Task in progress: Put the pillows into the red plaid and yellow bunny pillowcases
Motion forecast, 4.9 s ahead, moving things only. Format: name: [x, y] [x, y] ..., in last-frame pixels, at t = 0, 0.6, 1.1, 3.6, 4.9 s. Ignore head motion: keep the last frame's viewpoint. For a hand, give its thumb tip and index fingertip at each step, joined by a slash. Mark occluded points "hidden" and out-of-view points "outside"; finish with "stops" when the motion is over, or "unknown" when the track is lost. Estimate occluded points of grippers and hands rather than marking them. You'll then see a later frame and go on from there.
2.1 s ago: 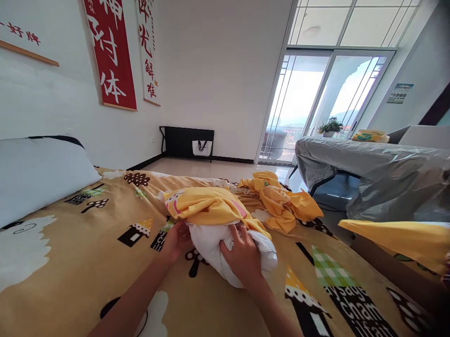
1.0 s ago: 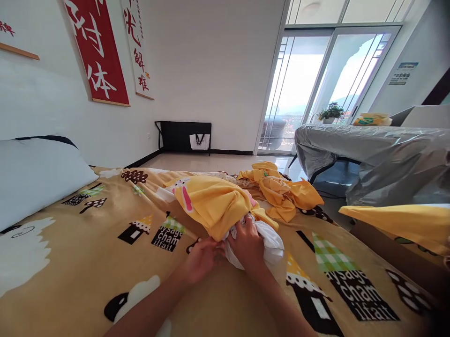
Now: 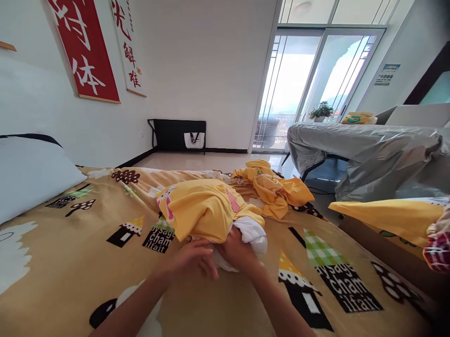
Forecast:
yellow bunny pillowcase: [204, 208] [202, 208] [200, 204] [197, 228] [192, 216]
white pillow: [246, 239] [243, 241] [230, 250] hidden hidden
left hand: [214, 253]/[218, 252] [211, 263]/[218, 260] [202, 237]/[212, 219] [231, 223]/[223, 207] [182, 240]/[186, 243]
right hand: [217, 240]/[213, 230] [214, 244]/[211, 237] [240, 282]/[209, 251] unknown

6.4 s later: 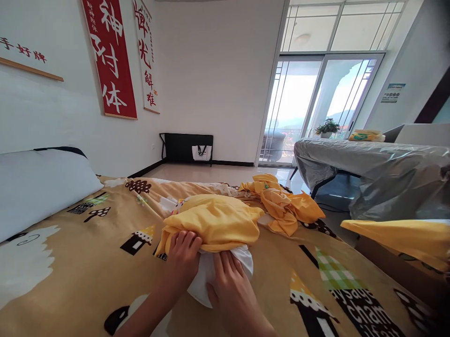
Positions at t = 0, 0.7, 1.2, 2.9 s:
yellow bunny pillowcase: [212, 222] [214, 232] [210, 227] [150, 243]
white pillow: [218, 270] [223, 272] [227, 274] [167, 245]
left hand: [194, 245]/[202, 244] [220, 276]/[217, 290] [190, 245]/[197, 252] [101, 232]/[105, 236]

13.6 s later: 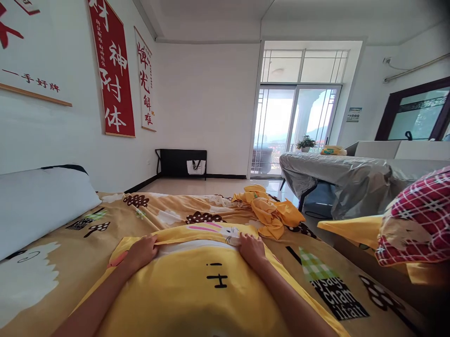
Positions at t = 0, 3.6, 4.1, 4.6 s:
yellow bunny pillowcase: [200, 286] [170, 226] [159, 244] [181, 266]
white pillow: [195, 246] [175, 312] [132, 325] [162, 292]
right hand: [245, 242]/[240, 238] [296, 149]/[307, 170] [299, 136]/[320, 157] [243, 172]/[249, 173]

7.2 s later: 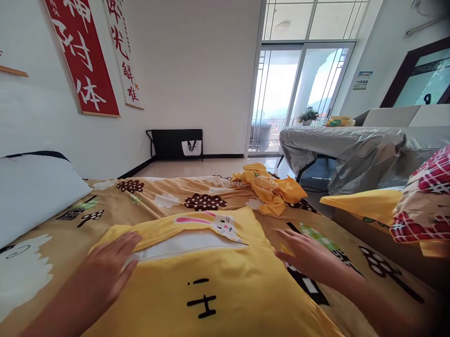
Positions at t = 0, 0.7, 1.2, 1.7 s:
yellow bunny pillowcase: [200, 281] [186, 266] [191, 266] [193, 266]
right hand: [279, 252]/[271, 233] [247, 220]/[246, 221] [231, 225]/[226, 214] [237, 231]/[227, 230]

